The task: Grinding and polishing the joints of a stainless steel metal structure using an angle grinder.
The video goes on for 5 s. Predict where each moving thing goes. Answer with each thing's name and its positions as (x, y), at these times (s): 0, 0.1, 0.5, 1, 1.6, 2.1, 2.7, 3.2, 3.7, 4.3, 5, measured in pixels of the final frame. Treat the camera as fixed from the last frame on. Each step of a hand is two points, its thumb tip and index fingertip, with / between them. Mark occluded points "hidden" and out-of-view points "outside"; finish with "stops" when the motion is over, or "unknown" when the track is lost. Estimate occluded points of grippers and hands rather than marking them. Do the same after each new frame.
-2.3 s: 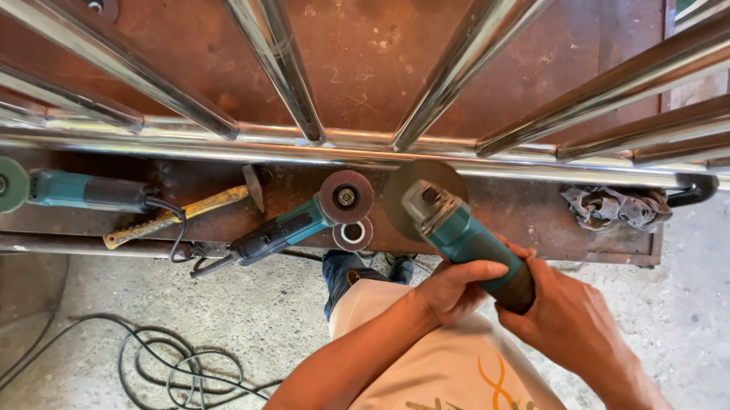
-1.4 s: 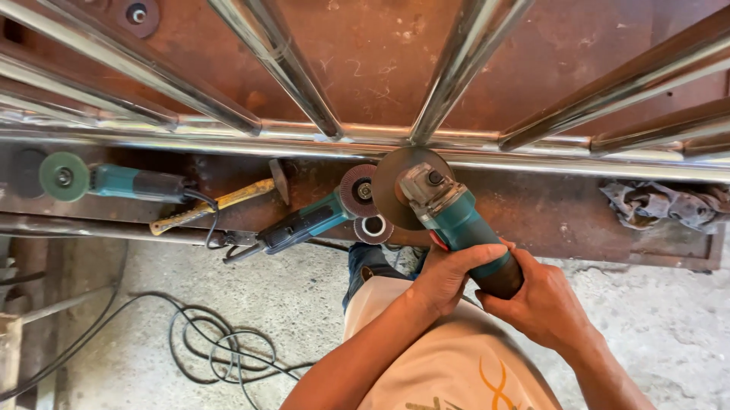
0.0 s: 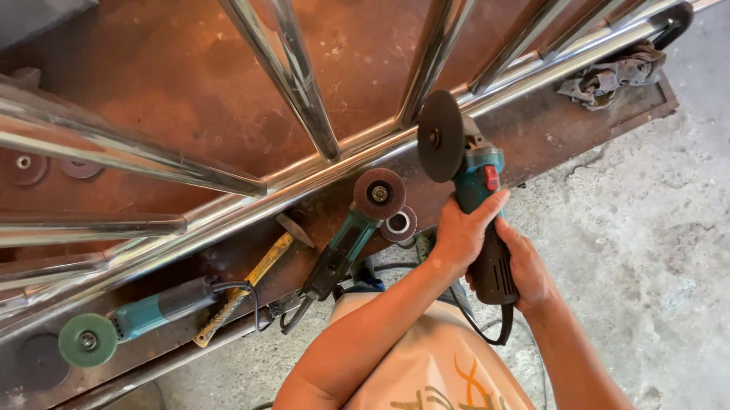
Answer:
teal angle grinder with dark disc and red switch: (477, 188) (478, 189) (486, 189) (493, 197) (444, 201) (465, 195) (460, 191) (467, 187) (432, 211) (422, 221) (425, 218)
left hand: (511, 191)/(489, 200) (513, 194)/(489, 203) (521, 191)/(492, 203) (536, 198)/(508, 203) (467, 221)/(473, 211) (495, 208)/(484, 210) (503, 194)/(476, 207) (496, 201)/(487, 210) (457, 224)/(454, 220) (448, 241)/(441, 216) (454, 241)/(441, 207)
right hand: (499, 220)/(482, 245) (500, 222)/(484, 247) (514, 212)/(490, 239) (506, 230)/(493, 251) (453, 263)/(470, 236) (498, 242)/(483, 252) (490, 235)/(481, 251) (511, 236)/(495, 253) (460, 275)/(471, 252) (442, 289)/(447, 258) (446, 289)/(451, 261)

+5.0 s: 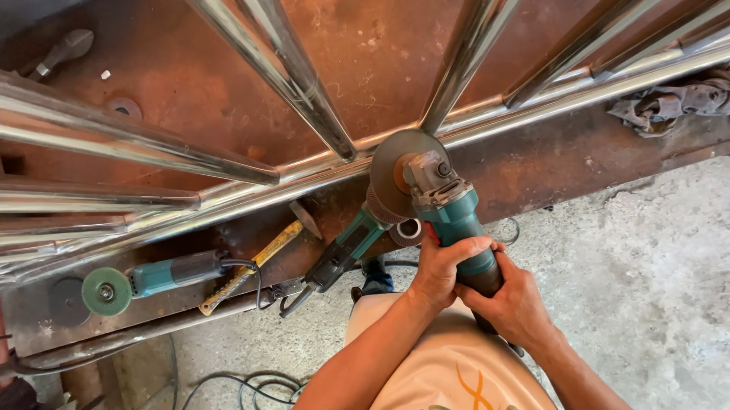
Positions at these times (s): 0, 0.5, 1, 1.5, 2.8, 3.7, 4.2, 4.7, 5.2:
teal angle grinder with dark disc and red switch: (453, 219) (473, 219) (502, 213) (504, 209) (491, 210) (486, 219) (483, 219) (495, 214) (450, 228)
left hand: (480, 246)/(472, 210) (504, 244)/(497, 212) (545, 227)/(541, 222) (549, 221)/(538, 218) (538, 216)/(517, 218) (522, 239)/(524, 226) (521, 237)/(510, 230) (537, 236)/(534, 224) (489, 250)/(480, 232)
right hand: (465, 293)/(474, 266) (489, 292)/(498, 268) (528, 284)/(525, 270) (534, 279)/(526, 267) (527, 276)/(513, 267) (516, 291)/(521, 270) (513, 288)/(520, 265) (527, 288)/(538, 253) (495, 297)/(494, 268)

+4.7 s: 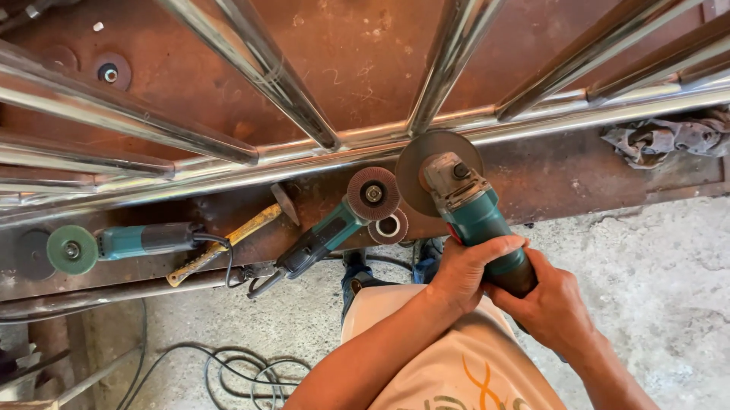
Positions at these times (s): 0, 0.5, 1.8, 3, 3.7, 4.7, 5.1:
teal angle grinder with dark disc and red switch: (473, 218) (427, 226) (367, 223) (374, 223) (386, 222) (406, 202) (406, 194)
left hand: (509, 243)/(509, 231) (460, 251)/(455, 234) (384, 246)/(384, 236) (389, 245)/(390, 239) (406, 248)/(415, 229) (435, 221)/(450, 206) (437, 216)/(447, 196)
right hand: (495, 294)/(510, 262) (462, 299)/(465, 272) (389, 295)/(400, 272) (392, 299)/(394, 284) (428, 293)/(440, 253) (464, 268)/(464, 206) (471, 263)/(473, 201)

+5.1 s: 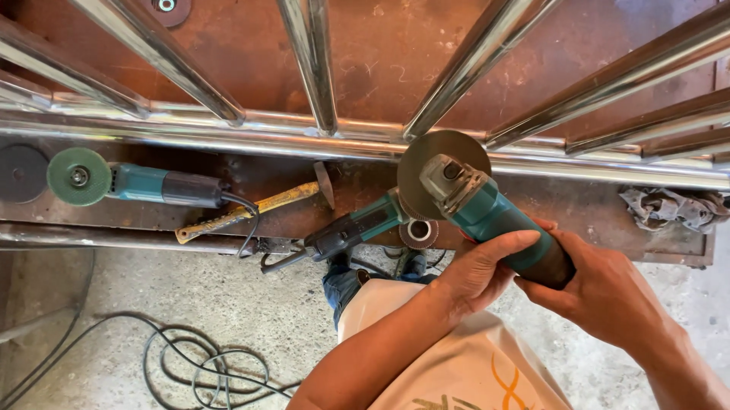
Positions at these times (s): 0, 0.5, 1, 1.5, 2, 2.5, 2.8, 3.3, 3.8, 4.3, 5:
teal angle grinder with dark disc and red switch: (485, 213) (484, 233) (489, 244) (498, 240) (503, 236) (488, 220) (482, 219) (467, 233) (460, 245) (439, 238) (398, 225)
left hand: (529, 241)/(537, 224) (510, 257)/(515, 252) (532, 273)/(507, 258) (531, 257)/(513, 256) (542, 262)/(527, 257) (512, 245)/(513, 248) (503, 244)/(504, 249) (483, 260)/(487, 263) (472, 272)/(474, 276) (451, 269)/(453, 269) (424, 254)/(416, 238)
right hand: (532, 293)/(542, 234) (520, 297)/(489, 295) (463, 310)/(473, 309) (481, 299)/(488, 296) (474, 305)/(493, 296) (450, 286)/(488, 285) (443, 287)/(483, 287) (427, 297)/(464, 297) (412, 301)/(450, 306) (395, 285)/(433, 286) (369, 265)/(392, 263)

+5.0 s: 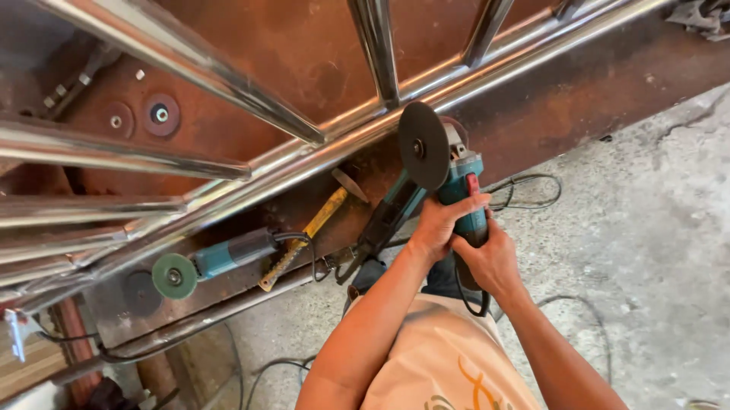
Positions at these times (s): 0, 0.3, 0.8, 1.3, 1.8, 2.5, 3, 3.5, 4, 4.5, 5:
teal angle grinder with dark disc and red switch: (459, 187) (473, 182) (465, 192) (486, 186) (446, 219) (460, 194) (471, 196) (472, 197) (462, 202) (428, 221) (428, 215)
left hand: (498, 203)/(482, 190) (506, 203)/(488, 187) (502, 212)/(481, 195) (524, 205)/(503, 189) (479, 243)/(473, 220) (481, 215)/(486, 198) (482, 219)/(496, 203) (480, 220)/(497, 202) (472, 226)/(486, 205) (433, 253)/(448, 230) (438, 245)/(448, 233)
right hand: (449, 237)/(471, 225) (452, 229)/(475, 219) (443, 241)/(471, 229) (462, 233)/(490, 217) (433, 284)/(470, 246) (459, 264)/(480, 260) (480, 267)/(494, 251) (482, 270)/(499, 247) (470, 275)/(498, 234) (428, 300)/(444, 282) (424, 290)/(444, 262)

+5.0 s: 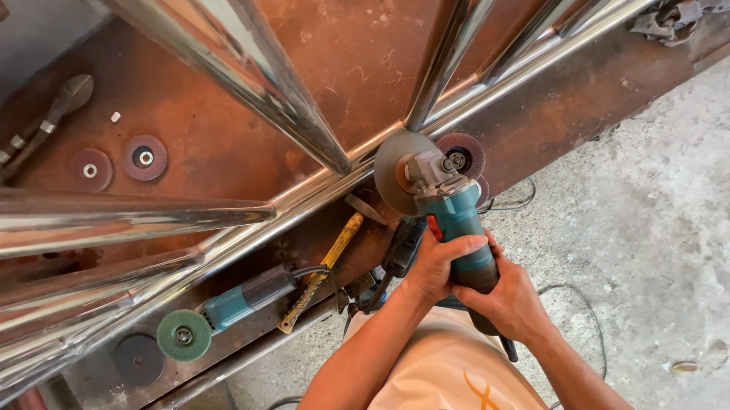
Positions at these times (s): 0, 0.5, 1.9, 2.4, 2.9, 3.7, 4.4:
teal angle grinder with dark disc and red switch: (454, 215) (456, 212) (470, 203) (467, 201) (475, 203) (477, 202) (483, 199)
left hand: (478, 244)/(483, 230) (480, 243)/(485, 224) (497, 230)/(506, 218) (496, 225)/(495, 203) (510, 225)/(511, 207) (513, 226)/(514, 207) (525, 223)/(523, 200)
right hand: (460, 292)/(470, 261) (466, 292)/(478, 249) (488, 283)/(500, 233) (493, 278)/(498, 244) (509, 278)/(511, 233) (513, 278)/(515, 221) (524, 275)/(526, 229)

